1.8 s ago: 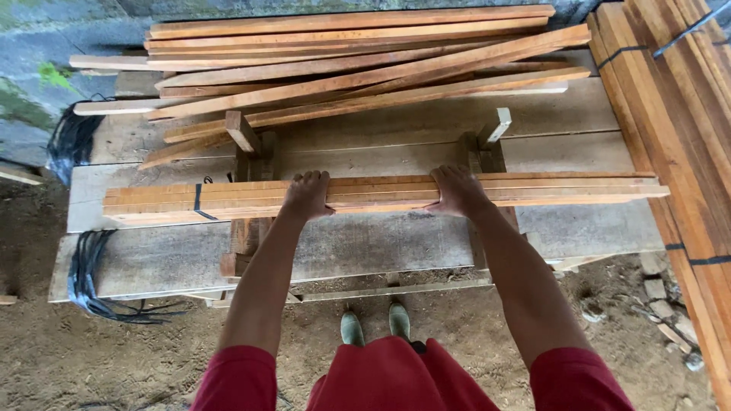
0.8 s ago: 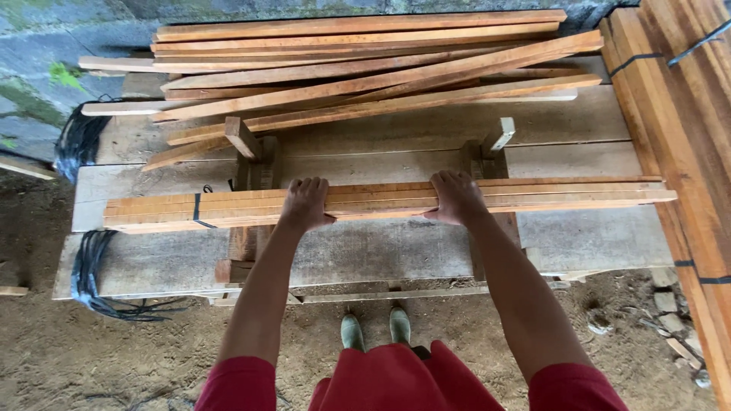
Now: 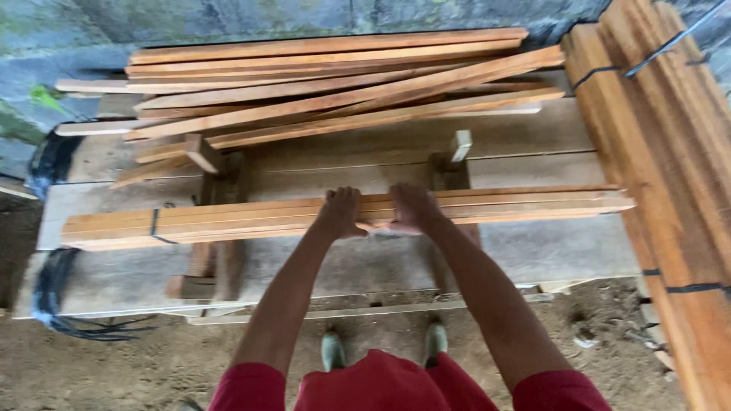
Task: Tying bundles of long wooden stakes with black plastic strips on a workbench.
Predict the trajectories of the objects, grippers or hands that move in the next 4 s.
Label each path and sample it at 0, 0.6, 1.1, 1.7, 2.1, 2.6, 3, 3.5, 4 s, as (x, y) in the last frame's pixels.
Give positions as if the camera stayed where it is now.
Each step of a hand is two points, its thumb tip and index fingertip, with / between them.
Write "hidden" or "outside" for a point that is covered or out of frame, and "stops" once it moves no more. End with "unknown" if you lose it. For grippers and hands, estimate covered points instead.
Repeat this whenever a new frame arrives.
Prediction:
left hand: (364, 235)/(354, 197) (380, 230)/(372, 197) (413, 219)/(394, 186) (473, 223)/(452, 194) (472, 221)/(453, 195) (456, 222)/(451, 189) (457, 220)/(454, 191) (457, 221)/(459, 180) (341, 227)/(325, 186)
right hand: (392, 226)/(394, 194) (474, 223)/(474, 195) (518, 217)/(523, 187) (517, 220)/(522, 194) (518, 220)/(520, 188) (516, 216)/(509, 188) (520, 215)/(513, 188) (518, 205)/(520, 174) (449, 209)/(453, 174)

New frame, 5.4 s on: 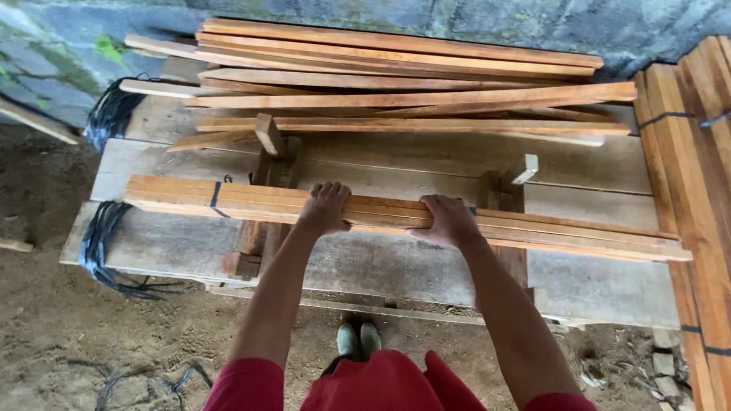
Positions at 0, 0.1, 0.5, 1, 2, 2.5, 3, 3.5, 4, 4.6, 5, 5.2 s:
bundle of wooden stakes tied with two black strips: (395, 217) (397, 218) (406, 222) (417, 215) (395, 216) (379, 214) (387, 219) (403, 214) (380, 209) (389, 210) (395, 219) (388, 221)
left hand: (345, 229)/(346, 195) (346, 230)/(347, 197) (350, 231)/(354, 199) (275, 220)/(277, 180) (217, 218)/(209, 182) (144, 167)/(166, 163) (156, 178)/(179, 172) (176, 188)/(195, 182) (179, 171)/(189, 168) (203, 167)/(201, 175) (231, 183)/(232, 174) (290, 219)/(289, 194)
right hand: (414, 233)/(423, 204) (414, 234)/(423, 205) (414, 238)/(427, 208) (331, 224)/(348, 193) (297, 222)/(310, 191) (287, 222)/(305, 189) (200, 216)/(222, 179) (186, 211)/(209, 176) (198, 211)/(213, 177) (220, 213)/(221, 175) (378, 233)/(382, 195) (418, 245)/(425, 206)

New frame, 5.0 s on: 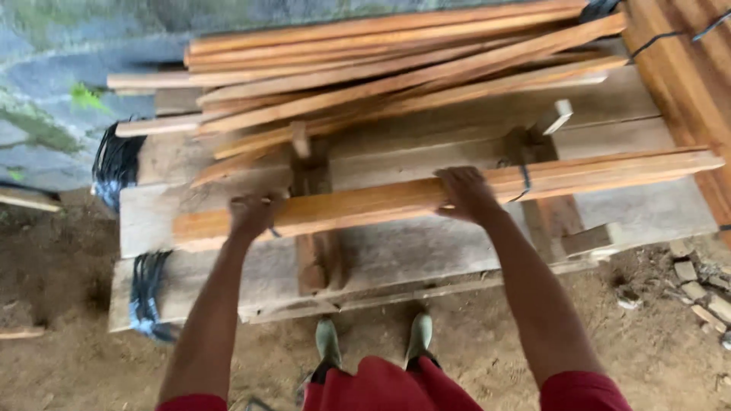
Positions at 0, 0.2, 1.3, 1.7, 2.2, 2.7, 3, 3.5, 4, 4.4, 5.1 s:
bundle of wooden stakes tied with two black strips: (451, 194) (446, 198) (437, 202) (438, 207) (440, 191) (436, 187) (435, 179) (435, 173) (434, 174) (436, 173) (440, 171)
left hand: (272, 199)/(269, 190) (350, 219)/(340, 195) (391, 227)/(378, 194) (394, 230)/(376, 197) (385, 208)/(372, 178) (373, 180)/(360, 176) (374, 169)/(360, 163) (375, 169)/(360, 156) (374, 171)/(359, 162) (372, 173)/(358, 165) (377, 171)/(364, 154)
right hand: (438, 212)/(435, 173) (477, 214)/(476, 175) (477, 215)/(479, 183) (474, 219)/(477, 187) (467, 193)/(475, 165) (472, 176)/(477, 157) (473, 161)/(475, 146) (467, 163)/(474, 143) (466, 165)/(474, 147) (469, 162)/(476, 146) (474, 163)/(478, 144)

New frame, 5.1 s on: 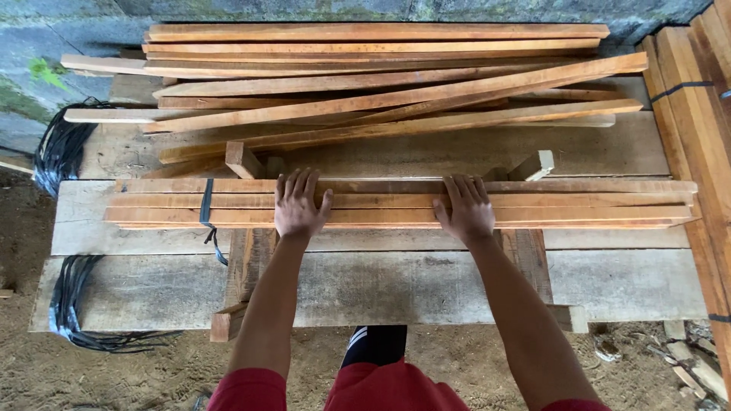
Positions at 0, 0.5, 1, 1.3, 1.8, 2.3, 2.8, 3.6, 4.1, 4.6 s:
bundle of wooden stakes tied with two black strips: (397, 203) (392, 203) (380, 196) (385, 194) (389, 197) (392, 189) (392, 187) (394, 188) (397, 184) (389, 174)
left hand: (329, 192)/(318, 172) (325, 190)/(318, 181) (314, 202)/(328, 183) (313, 196)/(329, 183) (304, 212)/(327, 183) (314, 197)/(326, 167) (359, 199)/(358, 169) (352, 204)/(358, 170) (370, 203)/(367, 163) (317, 188)/(291, 158)
right hand: (435, 200)/(444, 179) (424, 216)/(429, 190) (441, 203)/(430, 186) (448, 210)/(431, 184) (456, 214)/(435, 183) (455, 213)/(436, 169) (448, 203)/(439, 172) (418, 205)/(435, 172) (418, 200)/(433, 163) (480, 172)/(501, 160)

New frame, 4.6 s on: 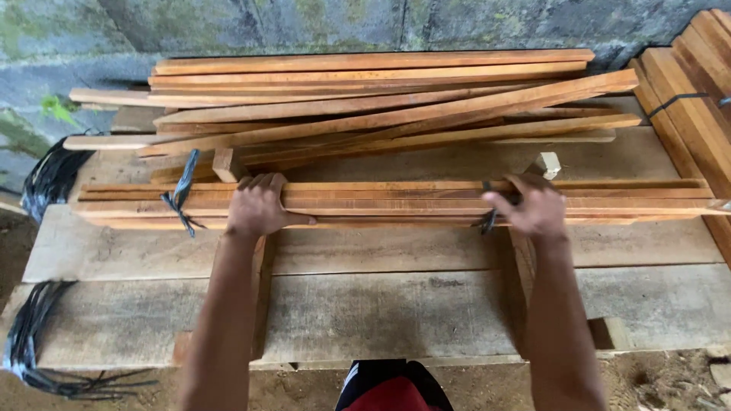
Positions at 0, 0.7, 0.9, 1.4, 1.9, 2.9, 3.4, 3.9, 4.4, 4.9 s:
bundle of wooden stakes tied with two black strips: (384, 203) (389, 215) (392, 214) (394, 220) (391, 220) (387, 262) (387, 270) (386, 267) (390, 249) (389, 254)
left hand: (307, 220)/(281, 189) (339, 241)/(319, 197) (356, 235)/(343, 193) (354, 240)/(342, 200) (343, 243)/(348, 193) (341, 283)/(337, 245) (340, 297)/(334, 255) (339, 293)/(337, 237) (332, 268)/(314, 228) (332, 288)/(319, 238)
right hand: (479, 197)/(501, 186) (481, 208)/(502, 203) (444, 238)/(465, 197) (436, 239)/(448, 197) (436, 243)/(438, 196) (439, 283)/(449, 249) (437, 293)/(447, 253) (438, 284)/(444, 235) (450, 270)/(462, 235) (440, 282)/(466, 240)

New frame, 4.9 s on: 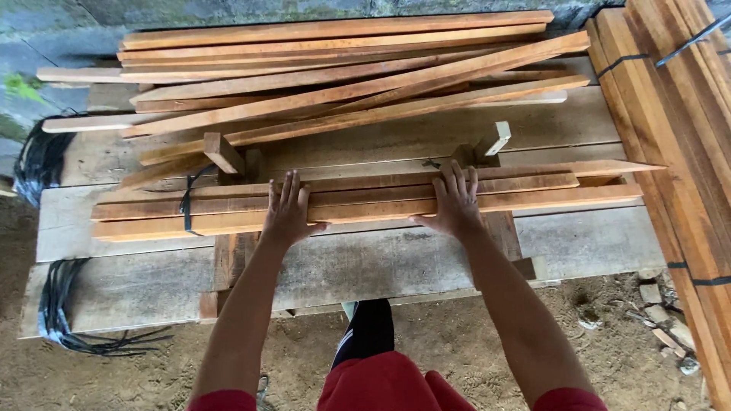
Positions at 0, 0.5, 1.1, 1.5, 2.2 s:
left hand: (323, 231)/(307, 188) (333, 221)/(309, 179) (335, 220)/(310, 181) (335, 221)/(311, 180) (328, 214)/(325, 210)
right hand: (415, 220)/(435, 182) (410, 209)/(425, 172) (411, 206)/(426, 170) (411, 208)/(426, 171) (422, 158)/(431, 163)

